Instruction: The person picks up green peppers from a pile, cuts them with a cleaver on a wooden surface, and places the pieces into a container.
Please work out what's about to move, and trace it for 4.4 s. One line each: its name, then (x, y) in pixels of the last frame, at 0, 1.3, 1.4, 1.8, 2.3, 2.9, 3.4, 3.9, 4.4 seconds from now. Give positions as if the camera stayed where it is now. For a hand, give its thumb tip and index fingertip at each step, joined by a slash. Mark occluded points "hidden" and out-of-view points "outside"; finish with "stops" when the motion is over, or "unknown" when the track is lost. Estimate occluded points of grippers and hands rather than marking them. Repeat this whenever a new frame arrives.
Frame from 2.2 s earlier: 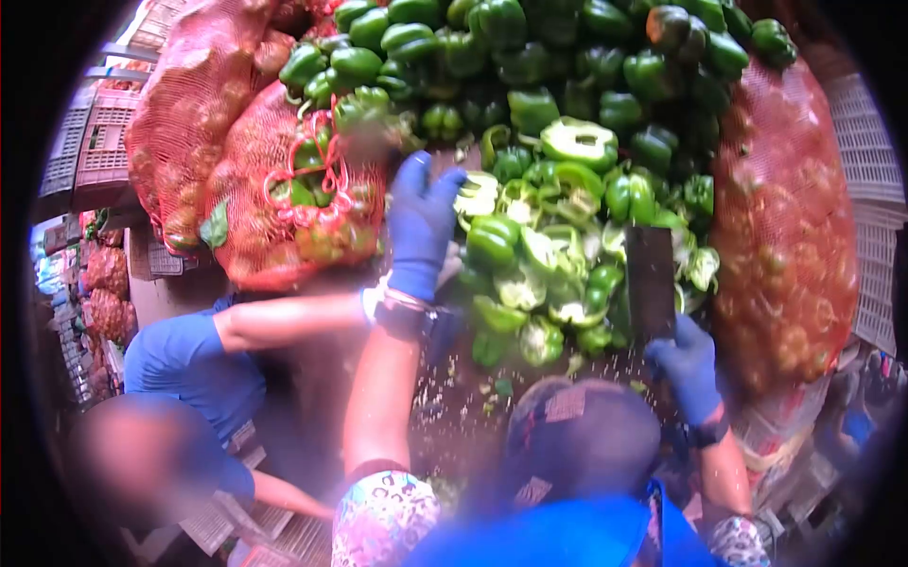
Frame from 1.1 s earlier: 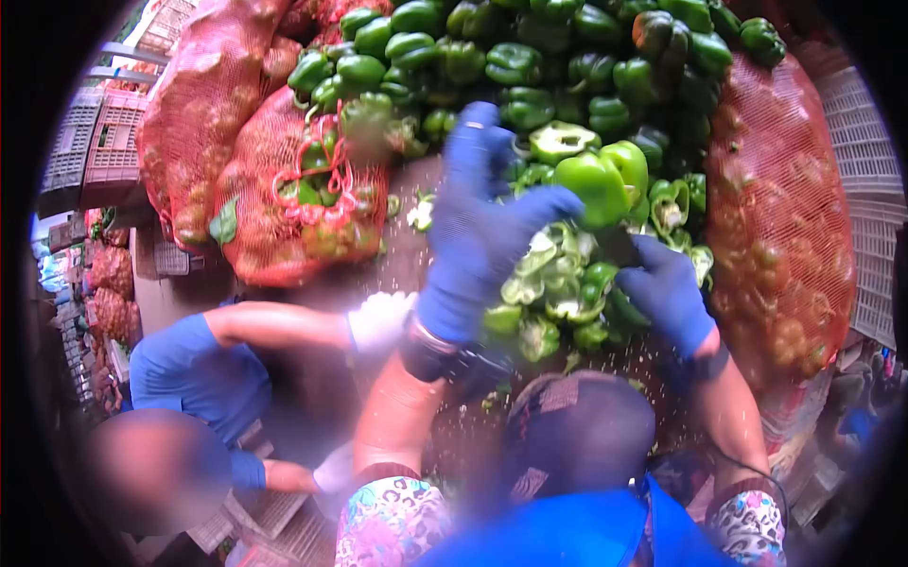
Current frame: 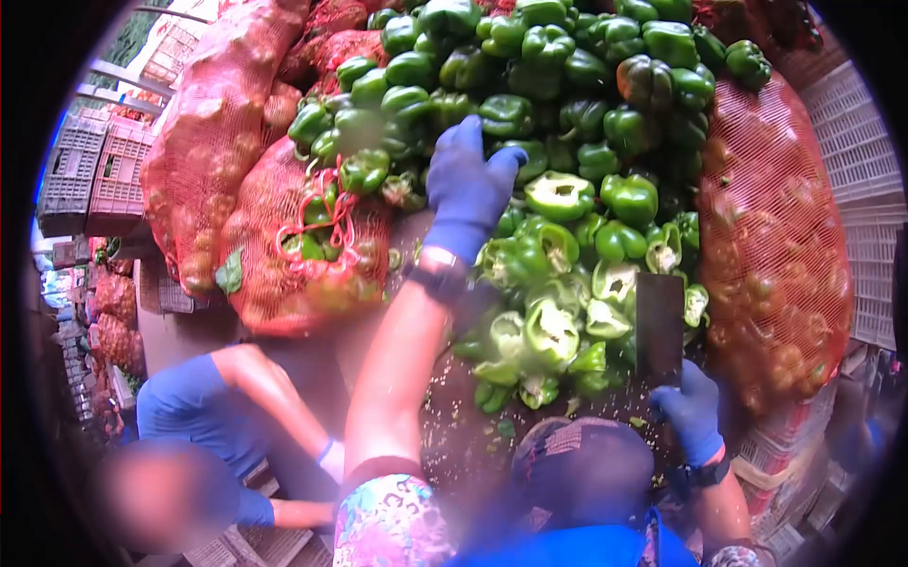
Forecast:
cleaver: (658, 330) (680, 285) (771, 209) (629, 323) (722, 203) (669, 303) (634, 326) (663, 334) (832, 243)
green bell pepper: (451, 111) (451, 111) (451, 111) (415, 105) (540, 177) hidden hidden hidden hidden
green bell pepper: hidden hidden hidden (454, 111) (454, 111) (482, 140) hidden hidden hidden
green bell pepper: hidden hidden hidden hidden hidden hidden hidden (484, 145) (539, 173)
left hand: (516, 152)/(473, 121) (520, 193)/(485, 168) (526, 205)/(482, 170) (432, 115)/(402, 77) (574, 212)/(497, 144) (502, 149)/(452, 114) (460, 140)/(416, 108) (497, 160)/(464, 124) (538, 166)/(495, 138)
right hand: (660, 394)/(654, 371) (678, 363)/(677, 344) (727, 312)/(728, 309) (639, 382)/(635, 366) (648, 286)/(646, 259) (666, 371)/(661, 345) (643, 388)/(635, 362) (659, 401)/(658, 381) (723, 335)/(725, 316)

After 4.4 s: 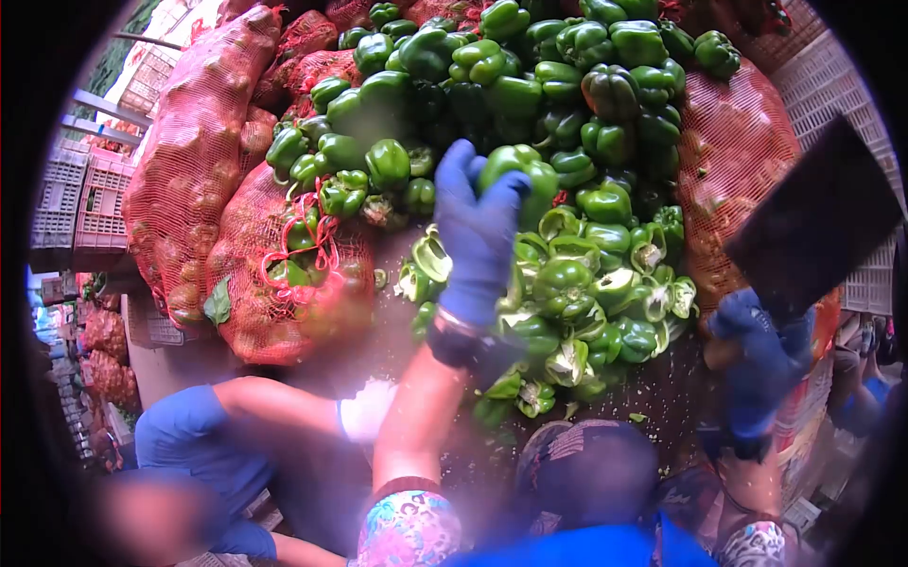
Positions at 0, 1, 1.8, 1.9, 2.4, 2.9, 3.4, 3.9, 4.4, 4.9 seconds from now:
cleaver: (813, 220) (614, 308) (620, 300) (650, 310) (695, 209) (619, 317) (581, 292) (646, 303) (599, 311) (658, 258)
green bell pepper: hidden (460, 168) (466, 173) (467, 173) (490, 207) hidden hidden hidden hidden hidden
green bell pepper: (387, 163) (387, 163) (387, 163) (387, 163) (387, 163) (381, 161) (530, 261) hidden hidden hidden
green bell pepper: hidden hidden hidden hidden hidden hidden (396, 151) (446, 163) hidden hidden
green bell pepper: hidden hidden hidden hidden hidden hidden hidden hidden (411, 187) (431, 193)
left hand: (516, 175)/(472, 151) (496, 218)/(463, 194) (500, 186)/(465, 160) (487, 173)/(459, 157) (527, 241)/(455, 161) (424, 161)/(383, 143) (507, 209)/(425, 166) (454, 188)/(440, 146) (431, 233)/(390, 198) (443, 216)/(417, 162)
right hand: (713, 322)/(713, 304) (637, 362)/(632, 346) (637, 356)/(632, 337) (659, 372)/(655, 347) (678, 306)/(680, 265) (637, 375)/(632, 346) (601, 322)/(595, 304) (656, 365)/(647, 329) (622, 373)/(611, 344) (659, 341)/(658, 298)

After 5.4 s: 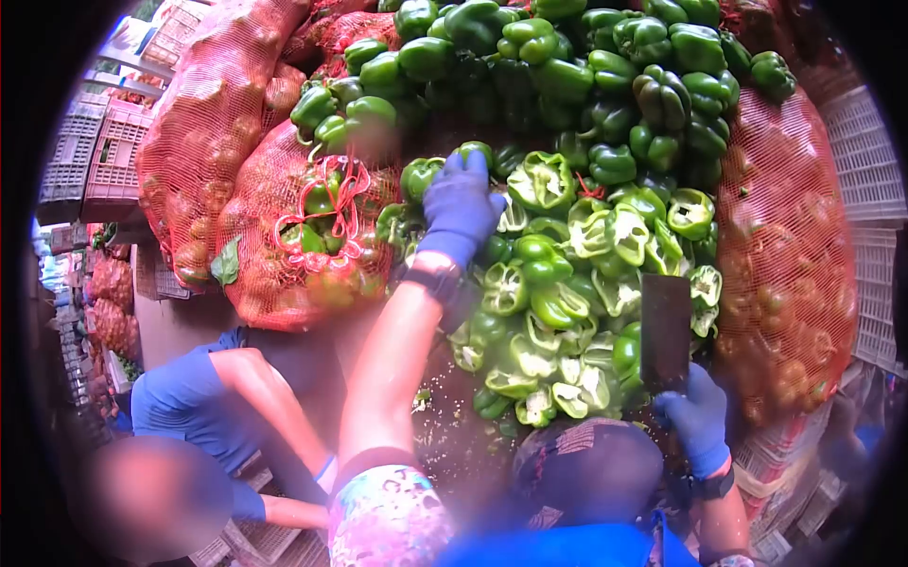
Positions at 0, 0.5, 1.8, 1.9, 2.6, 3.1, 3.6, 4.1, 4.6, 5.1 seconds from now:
cleaver: (664, 332) (775, 244) (637, 319) (647, 329) (609, 293) (668, 241) (615, 272) (617, 206) (679, 250) (666, 289)
green bell pepper: (474, 159) (518, 196) hidden hidden hidden hidden hidden hidden hidden hidden
green bell pepper: hidden hidden hidden hidden (321, 134) (354, 146) hidden hidden hidden hidden
green bell pepper: hidden hidden (304, 109) (304, 109) (304, 109) (304, 109) (308, 98) (367, 149) hidden hidden
left hand: (497, 191)/(477, 162) (552, 219)/(507, 159) (377, 130)/(331, 103) (395, 117)/(358, 90) (376, 141)/(338, 124) (375, 143)/(337, 133) (347, 102)/(313, 88) (371, 171)/(345, 141) (423, 149)/(409, 124) (450, 192)/(437, 163)
right hand: (663, 397)/(660, 369) (714, 339)/(724, 303) (646, 387)/(641, 359) (658, 395)/(648, 364) (622, 354)/(616, 338) (657, 323)/(660, 286) (624, 329)/(625, 310) (627, 282)/(625, 261) (672, 328)/(668, 301) (657, 363)/(658, 334)

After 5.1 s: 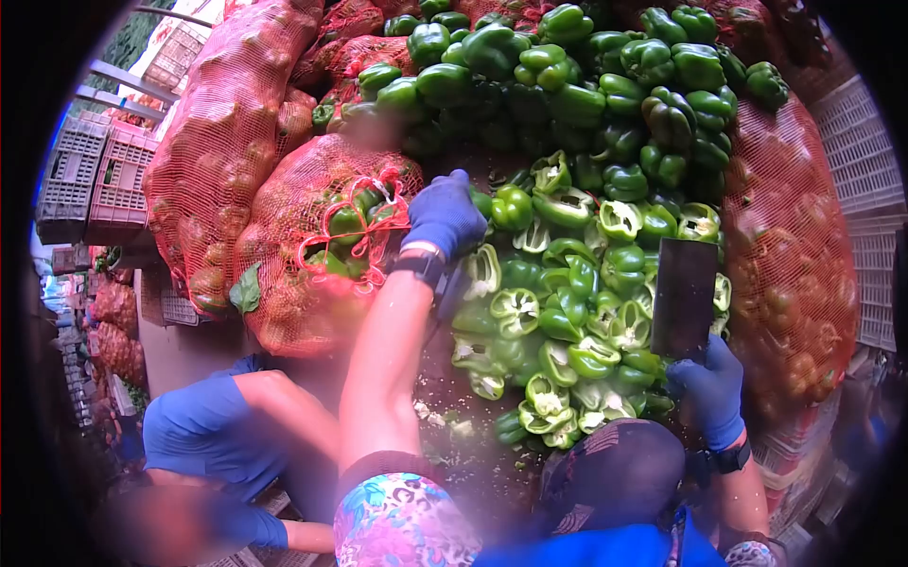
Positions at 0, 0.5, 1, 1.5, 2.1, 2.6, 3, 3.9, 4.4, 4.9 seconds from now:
cleaver: (684, 299) (596, 331) (750, 357) (743, 342) (698, 358) (764, 232) (727, 341) (710, 345) (683, 311) (716, 346)
green bell pepper: (475, 206) (580, 284) hidden hidden hidden hidden hidden hidden hidden hidden
green bell pepper: hidden hidden (586, 104) (569, 172) hidden hidden hidden hidden hidden hidden
green bell pepper: hidden hidden hidden (562, 106) (498, 106) (610, 207) hidden hidden hidden hidden
green bell pepper: hidden hidden hidden hidden hidden (463, 120) (463, 120) (481, 162) hidden hidden
left hand: (474, 217)/(458, 188) (557, 321)/(482, 260) (606, 116)/(602, 85) (580, 181)/(550, 159) (520, 97)/(470, 94) (589, 222)/(539, 174) (562, 168)/(526, 128) (499, 167)/(470, 153) (616, 160)/(582, 130) (585, 156)/(581, 147)
right hand: (681, 367)/(679, 340) (620, 362)/(612, 345) (735, 419)/(737, 392) (730, 404)/(733, 364) (696, 417)/(692, 403) (700, 317)/(701, 304) (717, 404)/(720, 388) (700, 412)/(701, 389) (681, 381)/(677, 358) (704, 407)/(704, 383)

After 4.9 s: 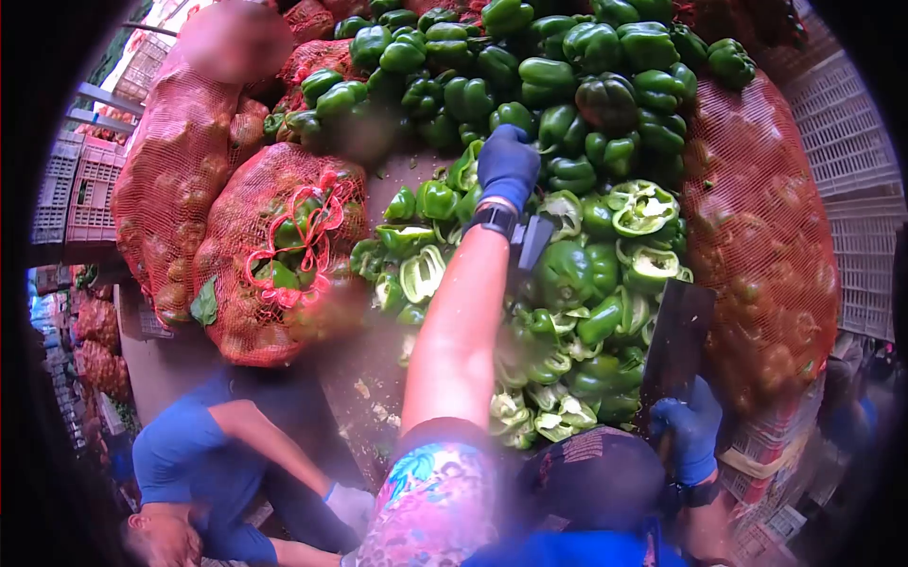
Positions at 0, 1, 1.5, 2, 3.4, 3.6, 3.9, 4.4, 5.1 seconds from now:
cleaver: (675, 342) (724, 334) (733, 310) (713, 349) (717, 290) (694, 339) (736, 337) (834, 303) (756, 319)
green bell pepper: hidden hidden hidden hidden (699, 303) (672, 356) stops
green bell pepper: hidden hidden hidden hidden (588, 184) (588, 184) (578, 179) (674, 280) hidden
left hand: (530, 147)/(526, 138) (592, 137)/(575, 99) (561, 152)/(546, 127) (583, 153)/(568, 118) (648, 278)/(639, 242) (590, 201)/(559, 160) (588, 188)/(557, 152) (678, 317)/(650, 206) (651, 182)/(613, 120)
right hand: (663, 407)/(663, 381) (701, 405)/(705, 382) (705, 384)/(710, 363) (691, 412)/(695, 390) (708, 371)/(709, 365) (685, 398)/(683, 378) (712, 407)/(712, 389) (784, 388)/(794, 350) (731, 388)/(739, 363)

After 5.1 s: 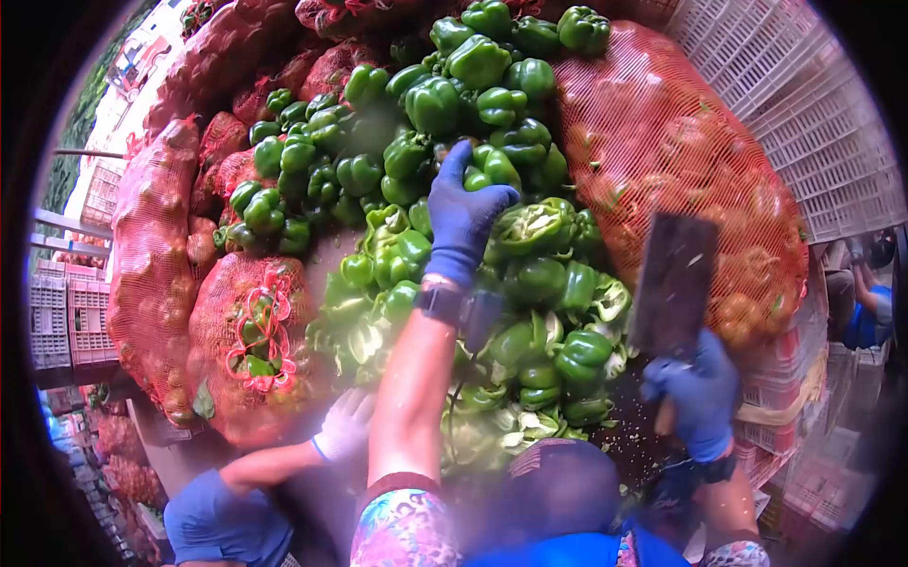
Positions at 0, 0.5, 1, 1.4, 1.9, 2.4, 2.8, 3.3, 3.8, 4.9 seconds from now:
cleaver: (672, 285) (645, 331) (549, 324) (624, 334) (586, 342) (799, 214) (632, 353) (637, 346) (587, 343) hidden
orange and green bell pepper: (451, 150) (451, 150) (451, 150) (451, 150) (451, 150) (470, 179) (520, 339) stops
green bell pepper: (434, 103) (434, 103) (434, 103) (398, 150) (549, 273) hidden hidden hidden hidden hidden
green bell pepper: hidden hidden hidden hidden hidden hidden (495, 197) (543, 218) (580, 279) hidden
green bell pepper: hidden hidden hidden hidden hidden hidden hidden (431, 215) (431, 215) (576, 283)
left hand: (517, 194)/(472, 148) (423, 156)/(405, 124) (497, 243)/(422, 188) (416, 142)/(376, 135) (440, 179)/(396, 162) (494, 207)/(446, 153) (504, 203)/(499, 178) (542, 230)/(529, 211) (419, 199)/(397, 184) (500, 252)/(462, 216)
right hand: (663, 366)/(667, 337) (643, 397)/(640, 371) (590, 347)/(591, 332) (630, 400)/(629, 373) (608, 399)/(605, 384) (716, 314)/(712, 309) (636, 411)/(635, 390) (638, 407)/(642, 391) (607, 394)/(605, 370) (615, 350)/(616, 335)

